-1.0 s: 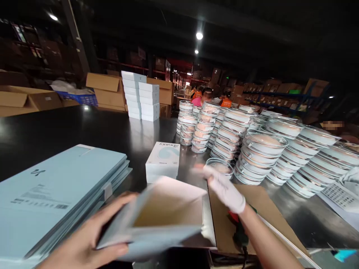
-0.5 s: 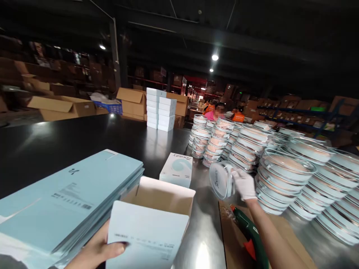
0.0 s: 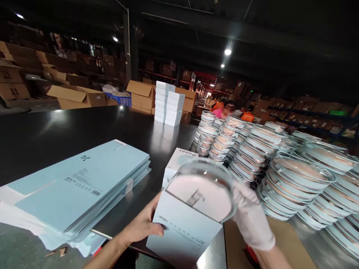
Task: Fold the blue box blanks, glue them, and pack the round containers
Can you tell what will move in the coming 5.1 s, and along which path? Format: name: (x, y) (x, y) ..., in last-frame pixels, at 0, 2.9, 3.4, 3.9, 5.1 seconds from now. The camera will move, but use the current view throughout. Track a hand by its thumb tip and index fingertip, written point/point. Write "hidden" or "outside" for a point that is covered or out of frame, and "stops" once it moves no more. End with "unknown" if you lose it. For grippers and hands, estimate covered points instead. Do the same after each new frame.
light blue product box: (185, 228) (192, 222) (187, 224) (182, 225) (198, 220)
left hand: (161, 236)/(177, 197) (185, 234)/(189, 210) (176, 225)/(181, 204) (160, 240)/(175, 214) (153, 212)/(154, 187)

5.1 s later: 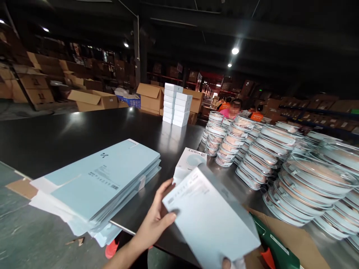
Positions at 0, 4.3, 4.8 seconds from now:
light blue product box: (210, 218) (197, 159) (197, 159)
left hand: (168, 207)/(168, 184) outside/(189, 251) outside/(186, 253)

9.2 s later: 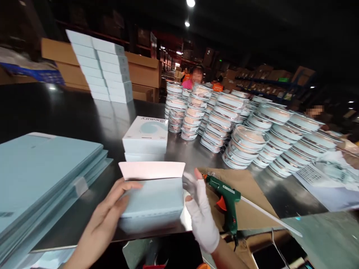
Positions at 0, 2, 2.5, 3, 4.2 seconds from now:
light blue product box: (153, 198) (168, 194) (162, 205) (157, 205) hidden
green hot glue gun: (224, 197) hidden hidden (225, 192) (232, 208)
left hand: (131, 192)/(139, 191) (159, 207)/(162, 188) (156, 205)/(156, 188) (138, 224)/(148, 196) (103, 202)/(102, 174)

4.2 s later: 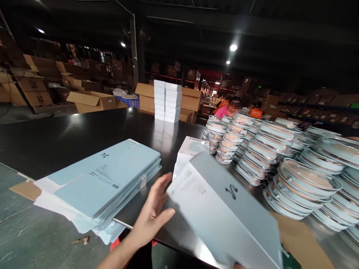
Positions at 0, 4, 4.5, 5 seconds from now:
light blue product box: hidden (191, 253) (189, 262) outside
green hot glue gun: (289, 259) hidden hidden (275, 252)
left hand: (169, 202)/(168, 180) outside/(187, 242) unknown

